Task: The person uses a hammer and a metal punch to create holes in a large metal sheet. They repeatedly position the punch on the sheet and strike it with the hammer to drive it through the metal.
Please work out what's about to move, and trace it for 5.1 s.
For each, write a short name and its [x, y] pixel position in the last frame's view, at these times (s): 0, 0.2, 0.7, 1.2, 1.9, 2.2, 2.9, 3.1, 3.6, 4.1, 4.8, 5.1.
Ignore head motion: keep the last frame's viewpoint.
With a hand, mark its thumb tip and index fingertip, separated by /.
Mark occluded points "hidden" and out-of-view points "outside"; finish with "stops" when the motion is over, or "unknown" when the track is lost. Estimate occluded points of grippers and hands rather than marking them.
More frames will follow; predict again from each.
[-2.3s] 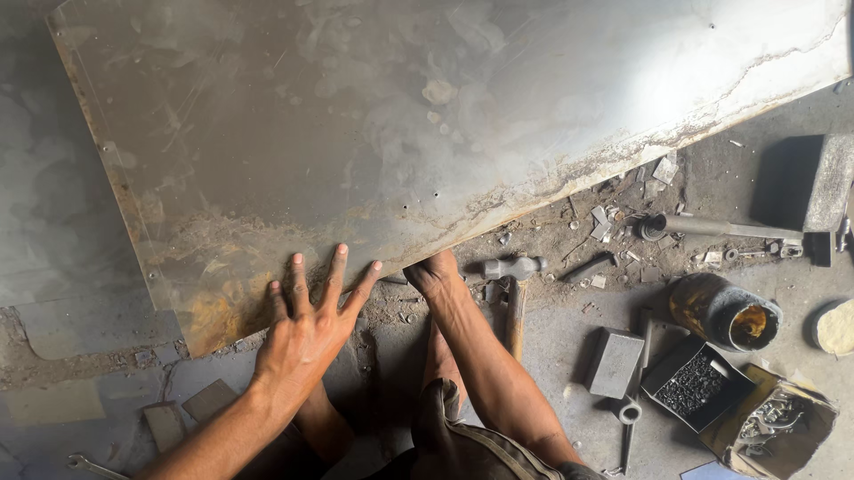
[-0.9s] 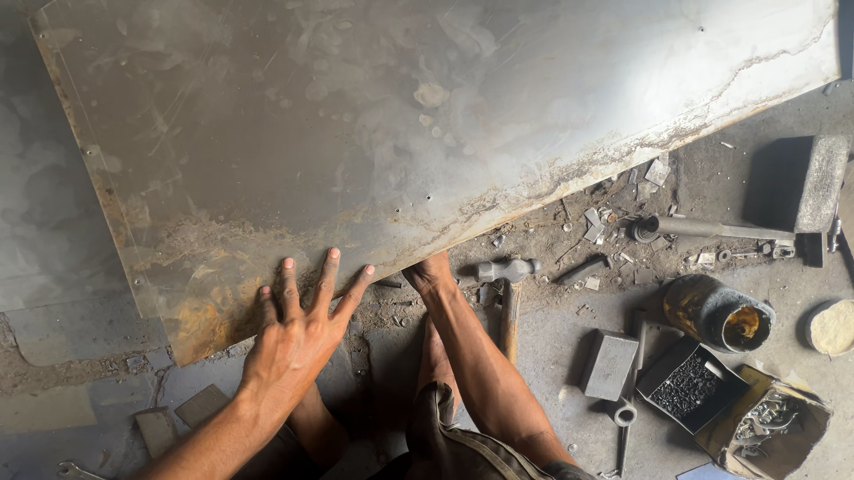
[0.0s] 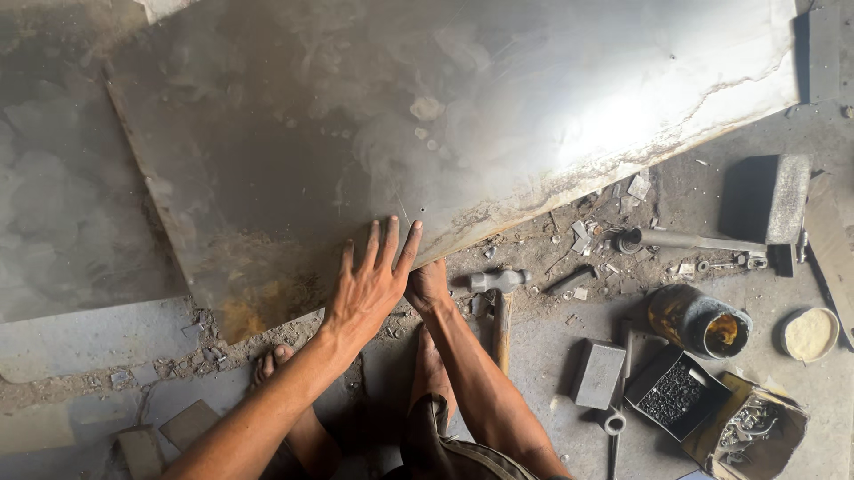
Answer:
large metal sheet: [420, 120] [420, 120] [417, 119] [424, 120] [423, 120] [423, 121] [424, 120] [422, 122] [417, 93] [438, 97] [367, 138] [367, 138]
left hand: [387, 281]/[415, 222] [382, 275]/[412, 214] [384, 275]/[406, 208] [391, 277]/[414, 213] [392, 274]/[413, 215] [393, 275]/[412, 217] [388, 272]/[413, 210] [390, 271]/[426, 204] [389, 248]/[428, 180] [391, 244]/[409, 170] [394, 270]/[413, 260] [397, 270]/[412, 262]
right hand: [414, 239]/[407, 227] [412, 273]/[408, 270] [471, 280]/[465, 273] [450, 221]/[443, 212] [446, 218]/[439, 212] [448, 219]/[437, 211] [453, 218]/[439, 210] [486, 228]/[452, 218] [500, 205]/[492, 211] [524, 257]/[508, 260] [533, 368]/[538, 356] [593, 411]/[599, 402]

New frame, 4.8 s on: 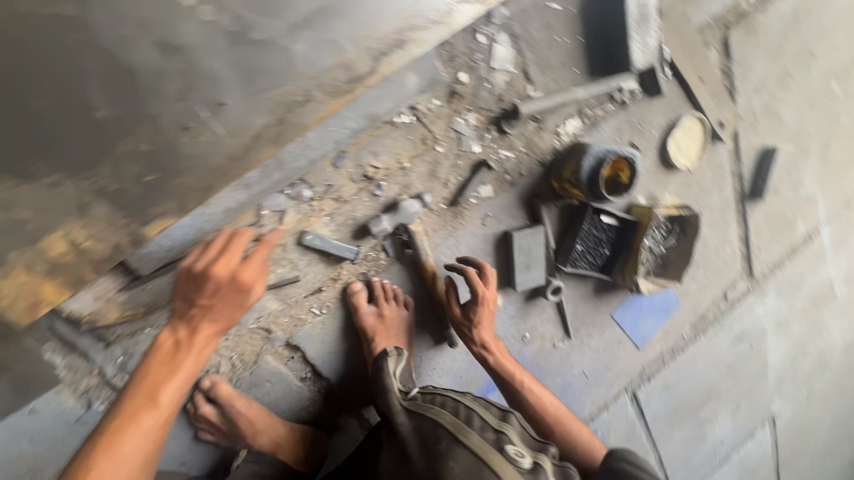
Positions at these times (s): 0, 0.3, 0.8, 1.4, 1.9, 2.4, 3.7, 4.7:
small flat metal strip: [608, 219] [608, 219] [567, 232] [500, 254] [405, 254] [215, 193] [228, 125] [227, 130]
short hollow metal punch: hidden hidden hidden hidden [413, 231] [401, 238] [289, 120] [235, 123]
left hand: [264, 247]/[279, 228] [268, 246]/[279, 230] [273, 249]/[283, 233] [424, 296]/[421, 255] [387, 266]/[387, 240] [233, 216]/[218, 199] [230, 145]/[204, 121] [232, 148]/[209, 124]
right hand: [450, 280]/[450, 268] [518, 292]/[521, 282] [630, 216]/[652, 223] [496, 273]/[527, 246] [419, 252]/[420, 248] [412, 265]/[407, 245] [286, 135]/[282, 121] [299, 147]/[288, 126]

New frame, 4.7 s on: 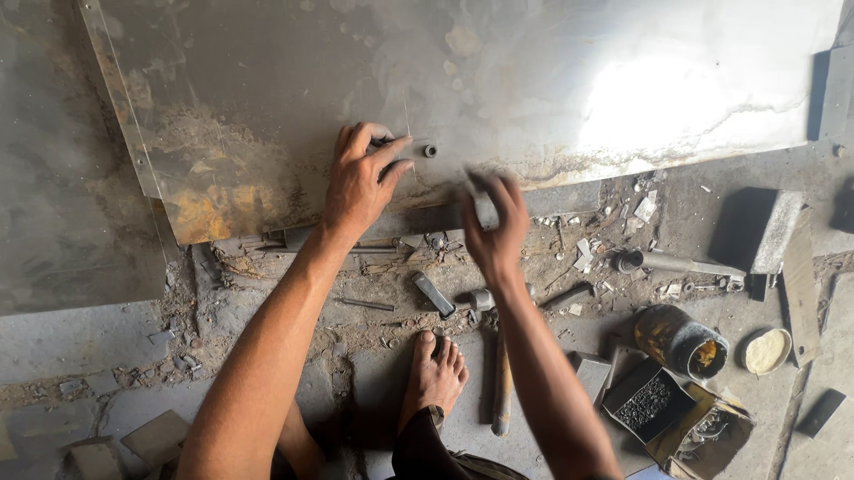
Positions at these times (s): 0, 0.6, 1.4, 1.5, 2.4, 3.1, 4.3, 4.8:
wooden-handled ball-peen hammer: [502, 355] [516, 342] [473, 196] [466, 191] [503, 213] [481, 207] [453, 190] [500, 216]
short hollow metal punch: [430, 151] [430, 151] [430, 151] [428, 151] [417, 156] [407, 162] [369, 133] [389, 150]
left hand: [412, 167]/[408, 140] [417, 167]/[411, 141] [416, 166]/[414, 142] [415, 167]/[412, 143] [423, 159]/[412, 143] [417, 163]/[408, 149] [381, 132]/[369, 121] [404, 152]/[395, 131]
right hand: [465, 191]/[468, 171] [501, 378]/[518, 349] [482, 251]/[499, 210] [476, 247]/[490, 206] [502, 270]/[528, 230] [481, 256]/[496, 217] [464, 248]/[479, 205] [498, 261]/[524, 214]

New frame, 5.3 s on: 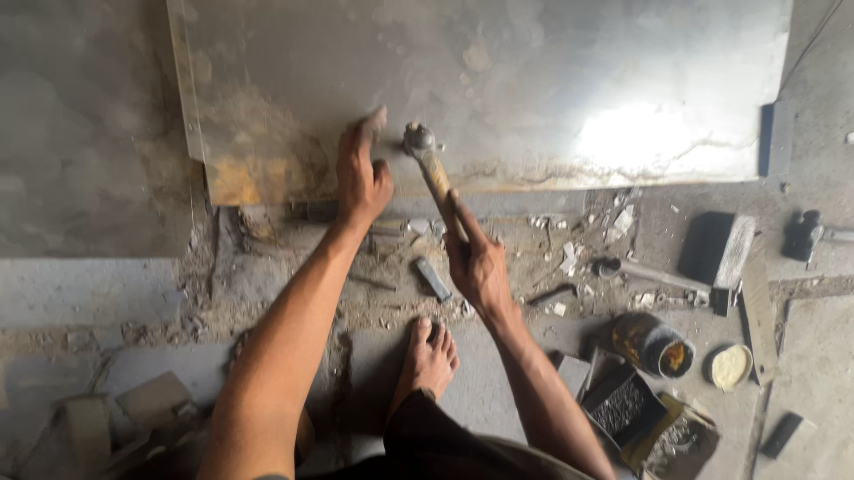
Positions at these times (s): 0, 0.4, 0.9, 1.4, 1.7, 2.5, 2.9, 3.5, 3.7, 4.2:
wooden-handled ball-peen hammer: [440, 193] [478, 226] [485, 215] [635, 355] [541, 216] [464, 205] [733, 368] [505, 220] [519, 194] [472, 224]
left hand: [374, 166]/[382, 117] [396, 140]/[391, 135] [394, 197]/[405, 111] [393, 198]/[406, 112] [394, 203]/[407, 116] [407, 196]/[408, 104] [406, 198]/[406, 106] [410, 199]/[413, 106] [412, 193]/[408, 99] [417, 199]/[396, 98]
right hand: [453, 234]/[461, 195] [472, 261]/[487, 244] [472, 248]/[484, 236] [497, 277]/[506, 261] [507, 265]/[507, 265] [465, 242]/[480, 236] [522, 275]/[525, 276] [520, 274]/[521, 264] [498, 243]/[497, 248] [468, 258]/[478, 267]

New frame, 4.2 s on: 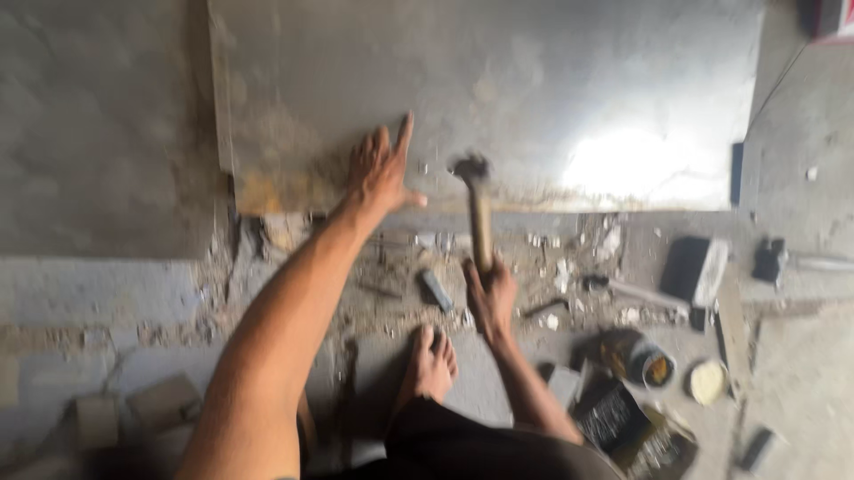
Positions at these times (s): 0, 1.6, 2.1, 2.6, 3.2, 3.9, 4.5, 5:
large metal sheet: [480, 93] [570, 97] [410, 109] [284, 118] [328, 119] [299, 136] stops
wooden-handled ball-peen hammer: [479, 224] [520, 451] [520, 451] [520, 451] [527, 352] [712, 349] [460, 226] [482, 234]
left hand: [421, 207]/[404, 113] [399, 255]/[431, 224] [591, 294]/[604, 248] [543, 277]/[538, 263] [403, 225]/[422, 144] [383, 235]/[401, 145] stops

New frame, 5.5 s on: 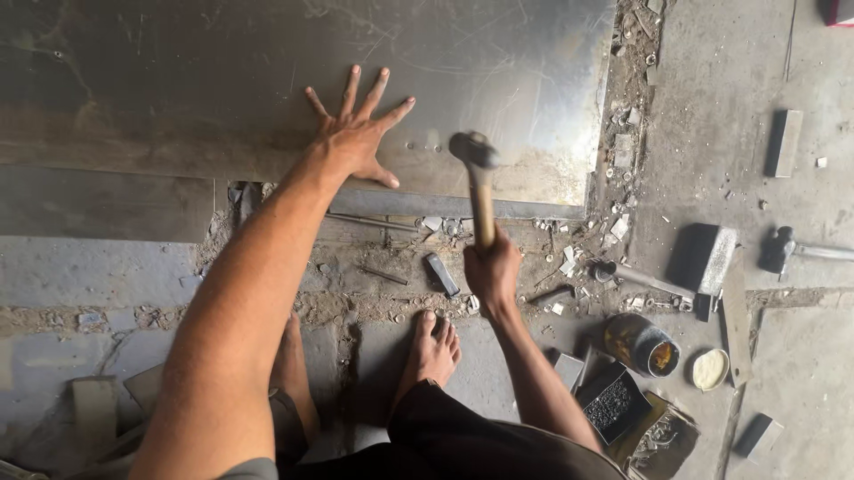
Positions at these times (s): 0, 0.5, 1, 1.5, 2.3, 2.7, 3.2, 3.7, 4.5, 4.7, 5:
large metal sheet: [307, 87] [307, 87] [307, 87] [307, 87] [359, 122] [368, 127] [371, 137] [359, 141] stops
wooden-handled ball-peen hammer: [479, 200] [442, 177] [525, 289] [544, 299] [536, 293] [536, 293] [536, 293] [536, 293] [520, 307] [536, 313] [571, 302]
long pointed metal punch: [370, 221] [370, 221] [404, 217] [304, 165] [276, 177] [271, 179] [277, 186] [281, 193] [361, 128] [364, 122] [371, 120]
left hand: [391, 194]/[408, 99] [392, 194]/[406, 103] [382, 221]/[384, 217] [317, 177]/[318, 187] [293, 152]/[295, 179] [290, 149]/[288, 176] [298, 163]/[299, 184] [294, 179]/[297, 190] [392, 137]/[371, 111] [395, 136]/[376, 110] [398, 135]/[381, 107]
right hand: [473, 246]/[478, 228] [455, 217]/[457, 197] [506, 313]/[522, 309] [499, 316]/[510, 307] [467, 254]/[472, 240] [471, 189]/[473, 189] [521, 177]/[514, 185] [498, 187]/[492, 197] [507, 348]/[526, 339] [520, 356]/[526, 348] [547, 349]/[543, 336]

